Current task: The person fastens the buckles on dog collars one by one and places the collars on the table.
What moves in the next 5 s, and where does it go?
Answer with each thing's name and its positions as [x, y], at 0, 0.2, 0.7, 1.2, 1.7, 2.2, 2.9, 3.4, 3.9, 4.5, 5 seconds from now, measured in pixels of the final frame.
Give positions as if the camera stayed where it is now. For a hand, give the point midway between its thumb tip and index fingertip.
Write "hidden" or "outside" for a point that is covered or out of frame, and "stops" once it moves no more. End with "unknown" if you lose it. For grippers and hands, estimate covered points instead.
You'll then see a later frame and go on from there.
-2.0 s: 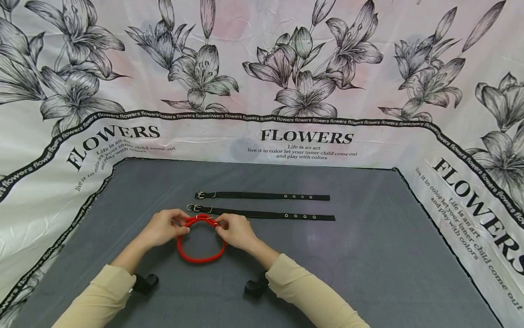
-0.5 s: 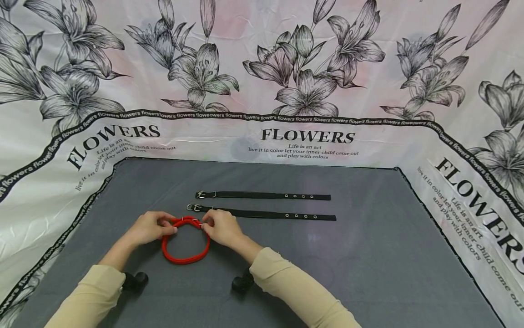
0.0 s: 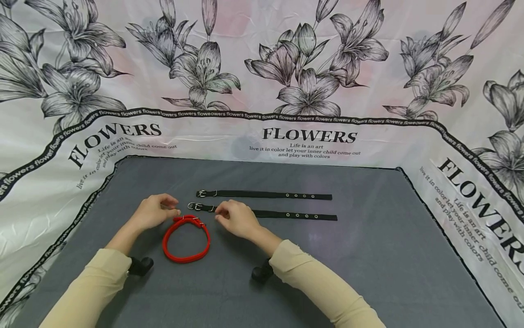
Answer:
black dog collar: [263, 214] [263, 214] [263, 214] [263, 214] [263, 214] [263, 214] [263, 215] [263, 214] [263, 208] [262, 197] [260, 194]
left hand: [184, 206] [190, 201] [211, 194] [225, 198] [225, 201] [225, 206] [221, 210] [221, 209] [222, 204] [217, 196] [209, 197]
right hand: [221, 216] [225, 215] [246, 208] [272, 208] [295, 211] [304, 214] [310, 216] [310, 216] [313, 209] [316, 200] [323, 198]

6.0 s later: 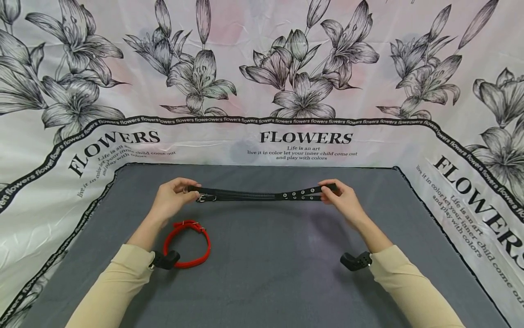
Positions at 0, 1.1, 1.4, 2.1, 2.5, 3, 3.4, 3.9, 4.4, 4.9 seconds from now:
black dog collar: [260, 197] [258, 212] [258, 218] [263, 226] stops
left hand: [204, 188] [214, 185] [222, 185] [231, 178] [233, 181] [235, 181] [239, 181] [249, 181] [257, 186] [259, 190]
right hand: [323, 186] [308, 182] [307, 178] [298, 179] [292, 181] [284, 184] [278, 186] [270, 192] stops

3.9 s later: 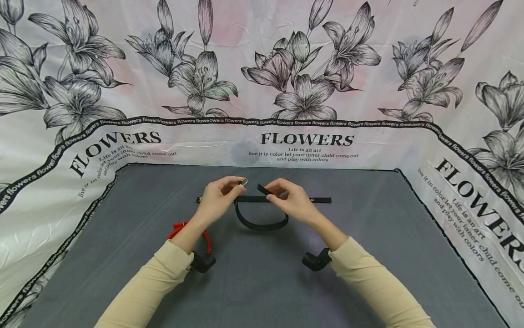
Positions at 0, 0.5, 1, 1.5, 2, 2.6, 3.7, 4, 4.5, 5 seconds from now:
black dog collar: [263, 227] [264, 225] [265, 227] [265, 227] [265, 229] [266, 232] [262, 235] [258, 237] [260, 232] [253, 234]
left hand: [249, 183] [258, 187] [259, 191] [260, 193] [261, 192] [261, 191] [259, 188] [257, 187] [260, 197] [261, 191]

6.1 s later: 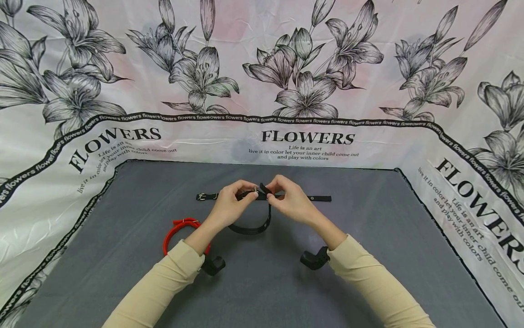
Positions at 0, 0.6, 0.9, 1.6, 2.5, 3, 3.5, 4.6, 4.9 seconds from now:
left hand: [262, 190] [264, 192] [262, 188] [254, 181] [254, 175] [252, 174] [258, 176] [267, 192] [267, 192]

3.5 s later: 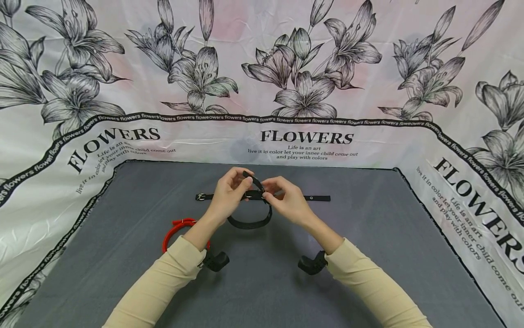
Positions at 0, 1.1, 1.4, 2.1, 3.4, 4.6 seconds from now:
left hand: [257, 176] [266, 191] [266, 192] [267, 193] [262, 190] [264, 188]
right hand: [267, 189] [270, 188] [268, 189] [267, 190] [273, 185] [275, 180]

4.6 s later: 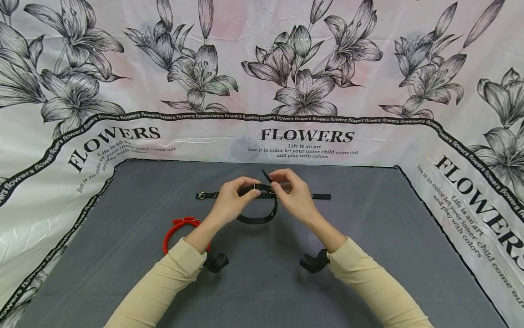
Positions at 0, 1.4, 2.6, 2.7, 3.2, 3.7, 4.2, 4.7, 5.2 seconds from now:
right hand: [275, 179] [275, 188] [275, 192] [274, 192] [278, 190] [275, 194] stops

